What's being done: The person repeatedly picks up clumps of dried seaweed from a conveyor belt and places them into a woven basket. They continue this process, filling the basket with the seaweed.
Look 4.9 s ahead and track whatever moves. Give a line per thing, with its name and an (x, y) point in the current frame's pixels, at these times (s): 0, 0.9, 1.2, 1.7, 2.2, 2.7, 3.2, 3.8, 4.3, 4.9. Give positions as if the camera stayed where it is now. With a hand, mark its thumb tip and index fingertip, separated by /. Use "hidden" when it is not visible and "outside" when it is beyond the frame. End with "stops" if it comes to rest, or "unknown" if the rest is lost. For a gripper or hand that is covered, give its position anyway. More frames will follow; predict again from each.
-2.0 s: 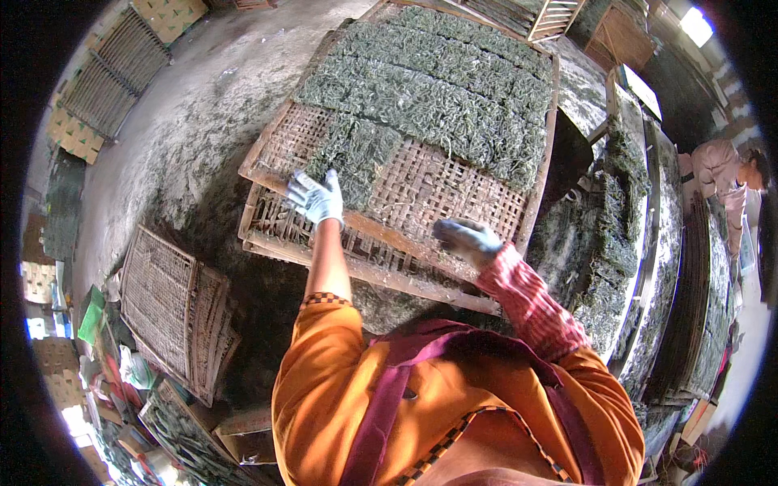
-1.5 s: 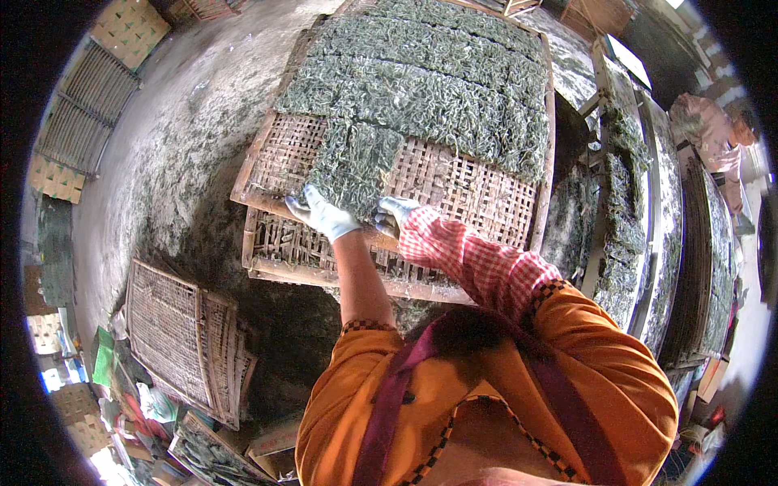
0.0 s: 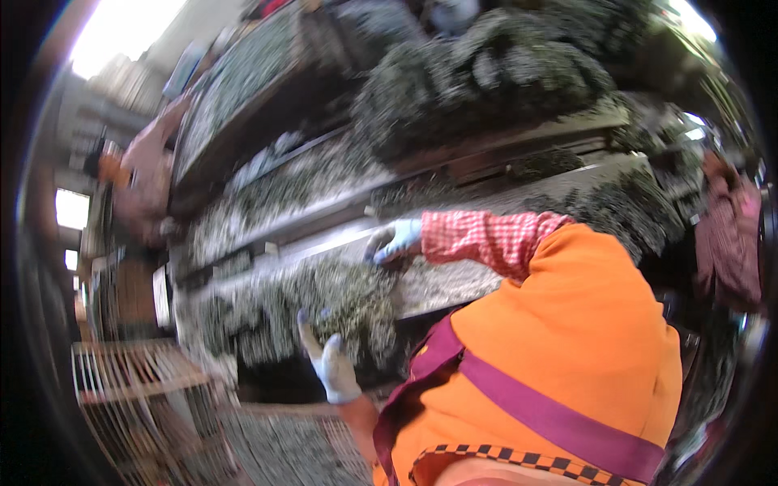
stack of dried seaweed sheets: (353, 304) (351, 318) (335, 315) (328, 310) (338, 293) (308, 295) stops
olive dried seaweed sheet: hidden hidden (379, 259) (374, 227) hidden hidden hidden hidden hidden hidden
thin dried seaweed sheet: hidden hidden hidden hidden hidden (377, 282) (347, 222) hidden hidden hidden
thin dried seaweed sheet: hidden hidden hidden hidden hidden hidden (376, 305) (329, 294) (350, 317) hidden
left hand: (336, 342)/(304, 317) (326, 336)/(309, 322) (395, 347)/(359, 316) (387, 340)/(367, 315) (370, 335)/(354, 319) (371, 337)/(347, 316) (372, 341)/(362, 321) (340, 340)/(322, 317) (345, 339)/(317, 318) (358, 356)/(342, 339)
right hand: (375, 265)/(364, 258) (336, 305)/(324, 304) (412, 246)/(399, 248) (413, 229)/(393, 216) (333, 260)/(320, 239) (412, 267)/(396, 262) (375, 262)/(350, 242) (353, 232)/(346, 223) (364, 302)/(340, 297) (411, 282)/(389, 280)

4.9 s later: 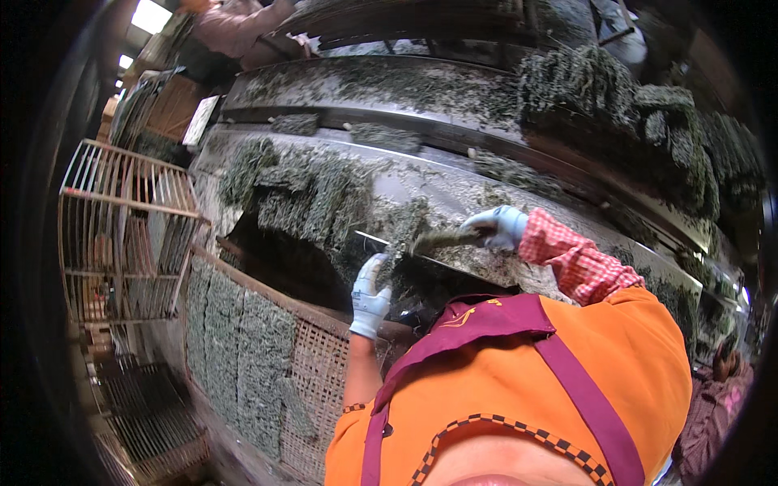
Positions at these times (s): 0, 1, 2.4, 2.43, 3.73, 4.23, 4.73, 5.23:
flat dried seaweed sheet: (405, 231) (388, 332) hidden hidden hidden hidden hidden hidden
dried seaweed clump: (295, 407) (295, 407) (306, 369) (311, 367) hidden hidden hidden hidden
dark dried seaweed sheet: hidden hidden hidden hidden hidden (434, 234) (481, 157) hidden
dark dried seaweed sheet: hidden hidden hidden hidden hidden hidden (385, 232) (427, 264)
left hand: (386, 283)/(383, 257) (383, 370)/(374, 344) (281, 392)/(283, 374) (284, 388)/(287, 370) (332, 247)/(322, 207) (328, 236)/(320, 207) (360, 271)/(359, 242) (403, 287)/(393, 245)
right hand: (481, 245)/(462, 230) (325, 150)/(323, 150) (341, 205)/(314, 201) (339, 200)/(313, 192) (363, 179)/(358, 174) (460, 238)/(449, 229) (513, 176)/(502, 148) (462, 264)/(447, 250)

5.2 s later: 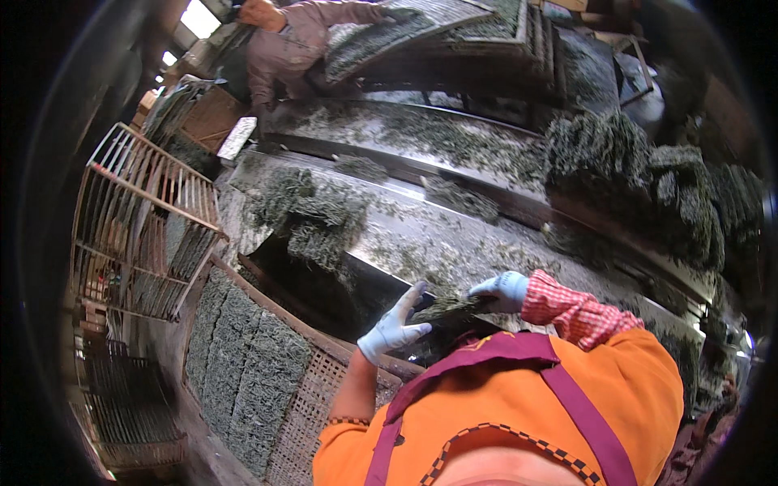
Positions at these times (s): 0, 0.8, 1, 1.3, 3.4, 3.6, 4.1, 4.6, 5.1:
dark dried seaweed sheet: (450, 309) (470, 278) (466, 281) (478, 226) hidden hidden hidden hidden hidden
dried seaweed sheet: hidden hidden hidden hidden (441, 206) (478, 205) hidden hidden hidden
dried seaweed sheet: hidden hidden hidden hidden (341, 361) (362, 340) (388, 218) hidden hidden
left hand: (427, 327)/(421, 287) (310, 375)/(316, 367) (295, 371)/(303, 360) (283, 358)/(285, 349) (341, 402)/(343, 392) (348, 383)/(346, 371) (356, 357)/(349, 340) (306, 419)/(311, 414) (278, 415)/(286, 407)
right hand: (482, 312)/(469, 297) (507, 283)/(493, 268) (505, 286)/(490, 270) (505, 244)/(497, 224) (469, 224)/(456, 211) (499, 227)/(487, 206) (440, 211)/(429, 207) (381, 242)/(376, 242) (293, 367)/(294, 362)

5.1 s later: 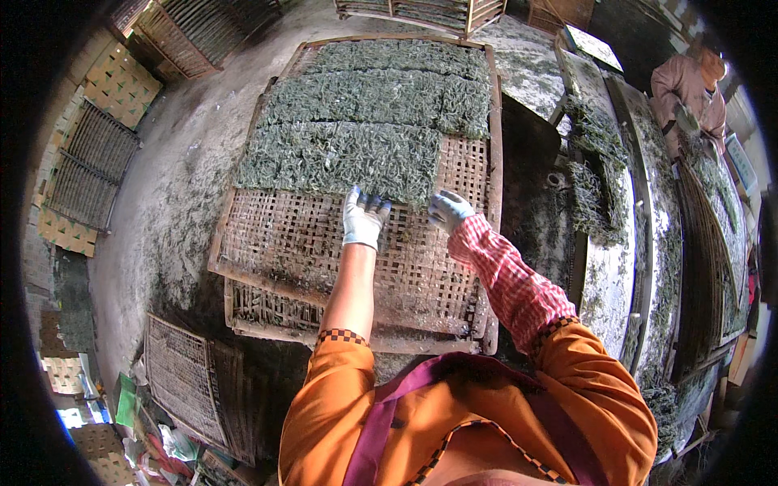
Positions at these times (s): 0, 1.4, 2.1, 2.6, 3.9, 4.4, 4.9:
square dried seaweed sheet: hidden (426, 274) (538, 301) (542, 281) (536, 321) (545, 338) (524, 327)
left hand: (352, 186)/(363, 189) (390, 290)/(404, 285) (506, 305)/(517, 309) (497, 308)/(498, 300) (516, 345)/(521, 332) (520, 347)/(524, 327) (495, 333)/(498, 308)
right hand: (436, 194)/(436, 189) (579, 296)/(580, 279) (631, 291)/(623, 272) (595, 332)/(587, 314) (563, 327)/(562, 308) (613, 312)/(610, 305) (607, 319)/(605, 314)

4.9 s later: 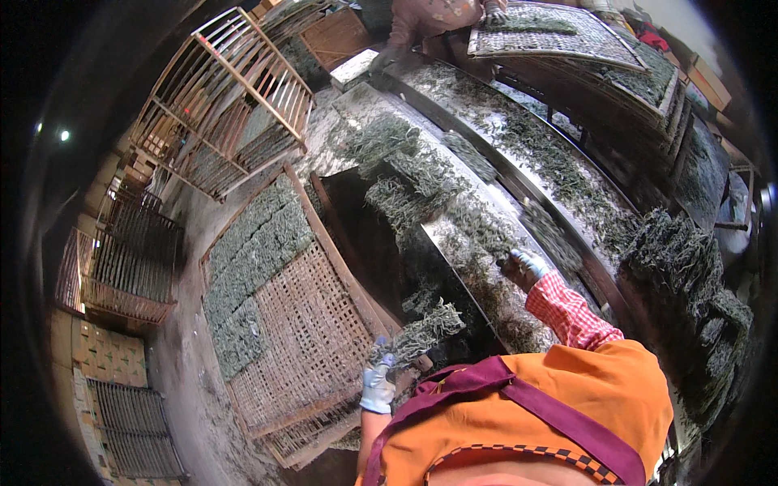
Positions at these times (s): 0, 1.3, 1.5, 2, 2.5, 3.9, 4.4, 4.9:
square dried seaweed sheet: (421, 334) (353, 322) (364, 329) (373, 330) (365, 330) hidden hidden hidden
large dried seaweed sheet: hidden (235, 347) (235, 347) (238, 346) (238, 349) (390, 305) (436, 283) (447, 236)
left hand: (393, 357)/(387, 339) (279, 357)/(273, 355) (249, 365)/(233, 375) (221, 364)/(223, 383) (236, 370)/(226, 379) (357, 334)/(332, 319) (407, 301)/(387, 284) (426, 262)/(403, 243)
right hand: (513, 250)/(509, 249) (387, 318)/(382, 318) (393, 323)/(391, 321) (389, 324)/(392, 326) (388, 323)/(389, 324) (549, 228)/(558, 221) (503, 282)/(490, 272) (569, 234)/(556, 226)

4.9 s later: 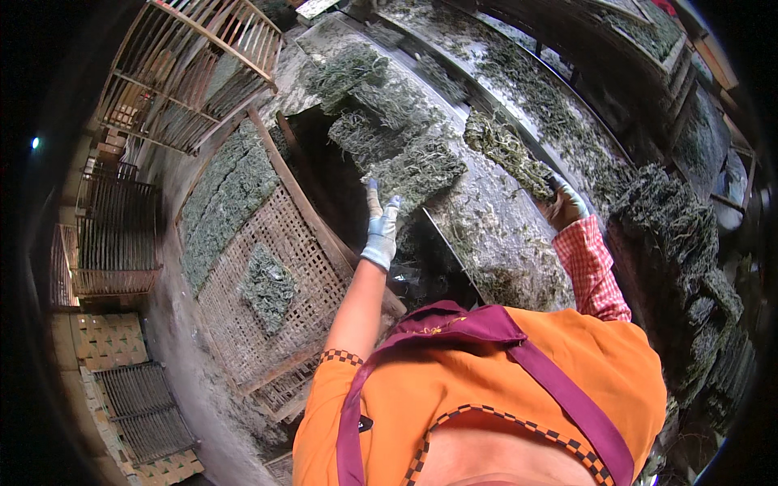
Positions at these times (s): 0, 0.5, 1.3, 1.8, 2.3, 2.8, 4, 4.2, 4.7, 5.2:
woven bamboo tray: (261, 249) (261, 249) (261, 249) (261, 249) (261, 249) (261, 249) (261, 249) (267, 267) (257, 264) (255, 263)
olive dried seaweed sheet: (506, 152) (483, 139) hidden hidden hidden hidden hidden hidden hidden hidden
rectangular dried seaweed sheet: (266, 288) (266, 288) (266, 283) (283, 285) (290, 268) (416, 255) (442, 231) (459, 222) (468, 89) hidden
left hand: (395, 201)/(370, 182) (333, 284)/(322, 276) (264, 305)/(269, 293) (285, 310)/(293, 302) (285, 308)/(290, 294) (370, 278)/(383, 268) (374, 314)/(391, 306) (375, 325)/(377, 317) (315, 327)/(328, 315) (311, 345)/(321, 333)
right hand: (555, 177)/(541, 167) (531, 161)/(519, 154) (468, 92)/(471, 99) (311, 285)/(320, 269) (441, 181)/(440, 161) (482, 213)/(470, 188) (488, 238)/(480, 227) (483, 221)/(476, 216) (488, 99)/(489, 100) (397, 122)/(392, 97)

